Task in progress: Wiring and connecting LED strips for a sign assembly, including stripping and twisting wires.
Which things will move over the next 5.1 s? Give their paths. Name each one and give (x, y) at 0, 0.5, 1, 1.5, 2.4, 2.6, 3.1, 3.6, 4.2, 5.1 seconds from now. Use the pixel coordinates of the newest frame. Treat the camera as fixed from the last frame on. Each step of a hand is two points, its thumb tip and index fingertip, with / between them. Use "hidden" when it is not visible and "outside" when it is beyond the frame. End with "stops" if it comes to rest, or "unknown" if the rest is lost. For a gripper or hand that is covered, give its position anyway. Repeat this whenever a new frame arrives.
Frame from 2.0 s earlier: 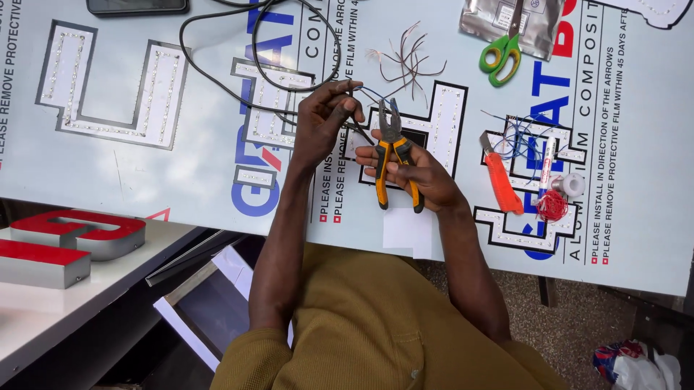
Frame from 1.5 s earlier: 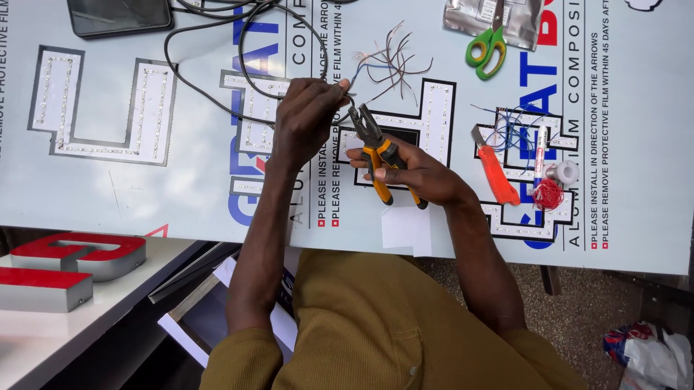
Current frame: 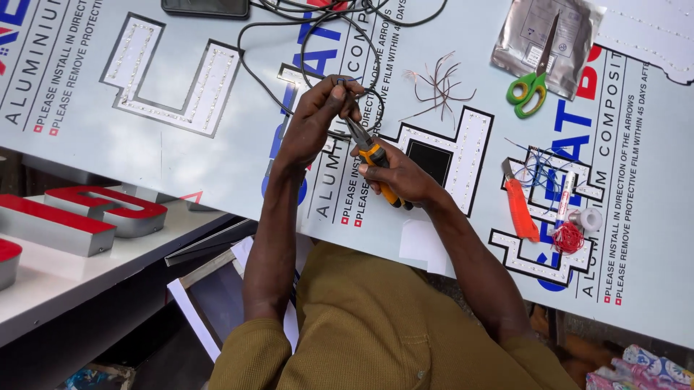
orange and black pliers: (371, 153) (291, 118) (310, 139) (413, 132) (359, 116) (367, 121) (381, 136) (399, 139) (409, 141) (380, 145)
long black cable: (320, 65) (319, 37) (313, 41) (326, 32) (332, 30) (323, 19) (320, 15) (319, 6) (314, 2) (335, 9)
thin blue and brown wires: hidden hidden hidden hidden hidden hidden hidden (425, 148) (374, 120) (401, 109)
left hand: (338, 86)/(361, 90) (253, 51)/(253, 42) (210, 44)/(213, 31) outside (300, 101)/(316, 100) (309, 109)/(325, 111) (329, 130)/(346, 135) (383, 151)/(372, 119) (341, 121)/(339, 121) (358, 117)/(355, 115)
right hand: (362, 169)/(353, 156) (300, 143)/(298, 118) (316, 165)/(312, 140) (403, 152)/(402, 127) (350, 135)/(348, 111) (357, 128)/(355, 114) (362, 140)/(365, 132) (382, 134)/(382, 129) (391, 141)/(399, 121) (372, 161)/(363, 137)

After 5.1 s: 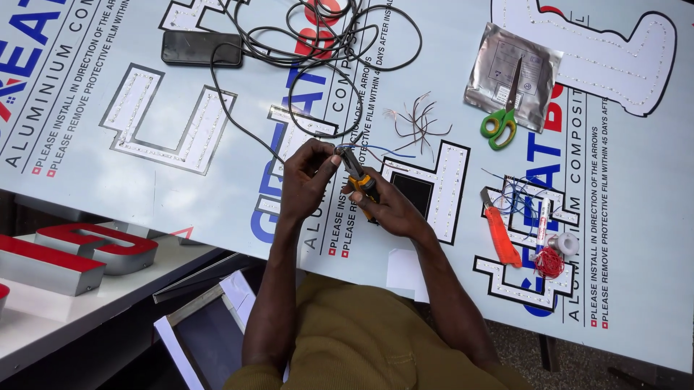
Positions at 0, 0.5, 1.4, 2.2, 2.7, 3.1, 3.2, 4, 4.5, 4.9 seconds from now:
orange and black pliers: (361, 181) (354, 188) (282, 145) (281, 168) (357, 237) (392, 209) (388, 209) (396, 188) (377, 222) (377, 222)
long black cable: (314, 65) (306, 68) (297, 67) (297, 73) (287, 73) (322, 88) (321, 99) (318, 105) (317, 94) (322, 73)
thin blue and brown wires: (377, 148) (366, 129) hidden hidden hidden hidden hidden hidden (387, 135) (421, 81)
left hand: (338, 156)/(336, 154) (327, 148)/(341, 150) (211, 70)/(221, 56) (203, 52)/(210, 61) unknown
right hand: (353, 196)/(345, 173) (347, 202)/(344, 184) (290, 171)/(280, 154) (287, 195)/(279, 181) (356, 275)/(338, 238) (386, 236)/(378, 204) (382, 235)/(375, 203) (403, 216)/(397, 175) (376, 178)/(368, 155) (404, 118)/(400, 105)

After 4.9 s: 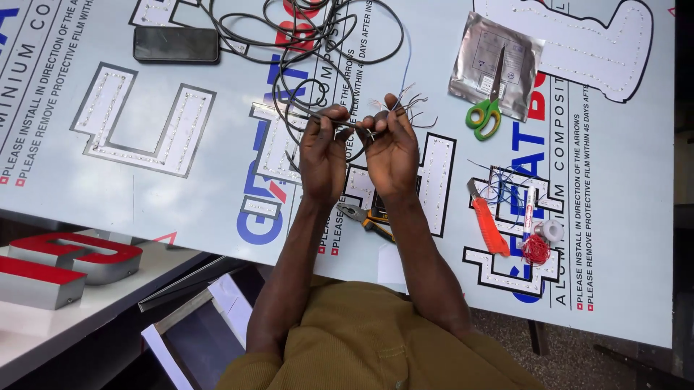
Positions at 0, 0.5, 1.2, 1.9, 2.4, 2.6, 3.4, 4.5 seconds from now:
long black cable: (304, 70) (306, 62) (319, 77) (312, 72) (297, 75) (300, 78) (295, 79) (286, 79)
thin blue and brown wires: (406, 76) (419, 18) (369, 126) (330, 98) (388, 79) (410, 89) (346, 151) hidden
left hand: (323, 120)/(340, 116) (332, 102)/(344, 125) (232, 180)/(253, 200) (349, 154)/(337, 121) (312, 140)/(301, 117) (347, 161)/(360, 157) (303, 182)/(317, 178) (197, 118)/(192, 109)
right hand: (390, 115)/(385, 101) (379, 55)/(372, 51) (447, 50)/(440, 46) (312, 132)/(291, 136) (362, 108)/(350, 110) (388, 114)/(375, 113) (345, 86)/(339, 71) (391, 154)/(381, 152)

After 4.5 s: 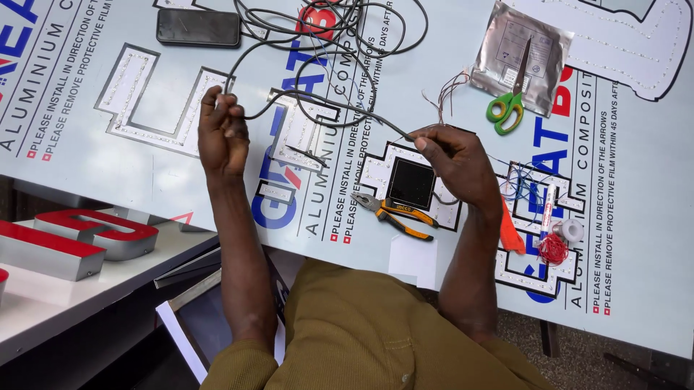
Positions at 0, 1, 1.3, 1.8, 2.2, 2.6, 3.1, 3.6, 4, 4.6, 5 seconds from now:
long black cable: (314, 60) (328, 51) (333, 51) (331, 45) (326, 45) (324, 45) (324, 41) (318, 44) (317, 43) (312, 45) (313, 49)
thin blue and brown wires: hidden (358, 170) (327, 157) (314, 133) (336, 162) (334, 119) (323, 153) (383, 153) (313, 167) (318, 162) (327, 171)
left hand: (223, 98)/(218, 89) (337, 155)/(352, 134) (313, 128)/(323, 125) (304, 128)/(294, 155) (322, 170)/(306, 189) (252, 150)/(253, 128) (317, 137)/(328, 140) (349, 165)/(345, 176) (270, 121)/(286, 121) (304, 130)/(300, 124) (309, 135)/(307, 125)
right hand: (419, 139)/(408, 138) (388, 116)/(372, 120) (335, 131)/(328, 127) (303, 178)/(313, 141) (345, 156)/(338, 157) (401, 104)/(400, 99) (333, 146)/(328, 119) (341, 119)/(331, 116) (316, 192)/(313, 198) (340, 208)/(329, 157) (323, 177)/(319, 183)

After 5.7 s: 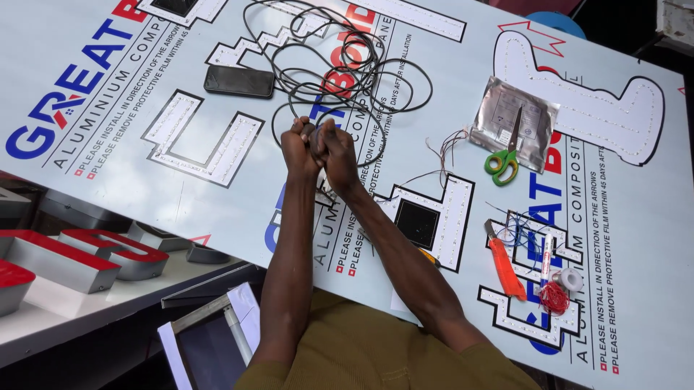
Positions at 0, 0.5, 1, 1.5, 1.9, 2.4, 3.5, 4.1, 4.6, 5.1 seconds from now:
long black cable: (336, 87) (330, 98) (337, 108) (356, 110) (359, 107) (362, 112) (378, 89) (378, 81) (353, 84) (362, 87)
thin blue and brown wires: (369, 200) (346, 224) (359, 233) (366, 244) (360, 249) (357, 259) (442, 211) (428, 225) (387, 174) (352, 207)
left hand: (297, 115)/(307, 116) (132, 110)/(139, 110) (253, 136)/(254, 142) (352, 178)/(352, 149) (383, 192)/(385, 184) (399, 200)/(405, 190) (337, 181)/(339, 173) (363, 182)/(367, 173) (243, 142)/(247, 158) (272, 151)/(280, 152)
right hand: (331, 117)/(319, 149) (389, 224)/(392, 247) (408, 189)/(396, 217) (396, 216)/(388, 245) (356, 235)/(354, 247) (351, 243)/(350, 241) (409, 152)/(396, 153) (378, 175)/(374, 177) (446, 177)/(440, 181) (410, 207)/(396, 196)

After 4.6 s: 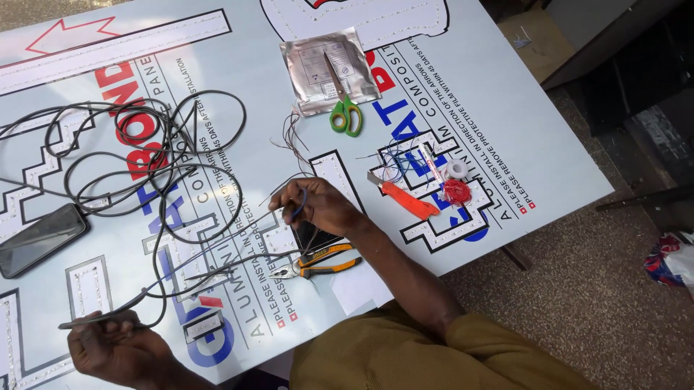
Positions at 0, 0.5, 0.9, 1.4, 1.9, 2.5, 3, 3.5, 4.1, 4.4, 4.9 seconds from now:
long black cable: (146, 173) (151, 175) (153, 183) (160, 174) (170, 175) (174, 165) (179, 168) (185, 168) (172, 191) (194, 202) (170, 216)
thin blue and brown wires: (244, 230) (244, 278) (257, 283) (248, 288) (239, 283) (224, 287) (217, 285) (241, 281) (165, 268) (359, 280) (287, 275)
left hand: (78, 323)/(98, 332) (109, 311)/(123, 301) (194, 284)/(196, 274) (228, 264)/(233, 264) (194, 265)/(201, 267) (89, 311)/(100, 306) (167, 277)/(176, 268) (186, 263)/(172, 246) (71, 267)/(80, 273) outside (146, 241)/(143, 220)
right hand: (292, 195)/(290, 202) (286, 242)/(271, 238) (290, 227)/(280, 192) (243, 294)/(239, 264) (254, 300)/(270, 290) (284, 297)/(276, 304) (258, 313)/(229, 254) (255, 281)/(226, 287) (174, 261)/(204, 288) (327, 217)/(342, 248) (282, 273)/(281, 282)

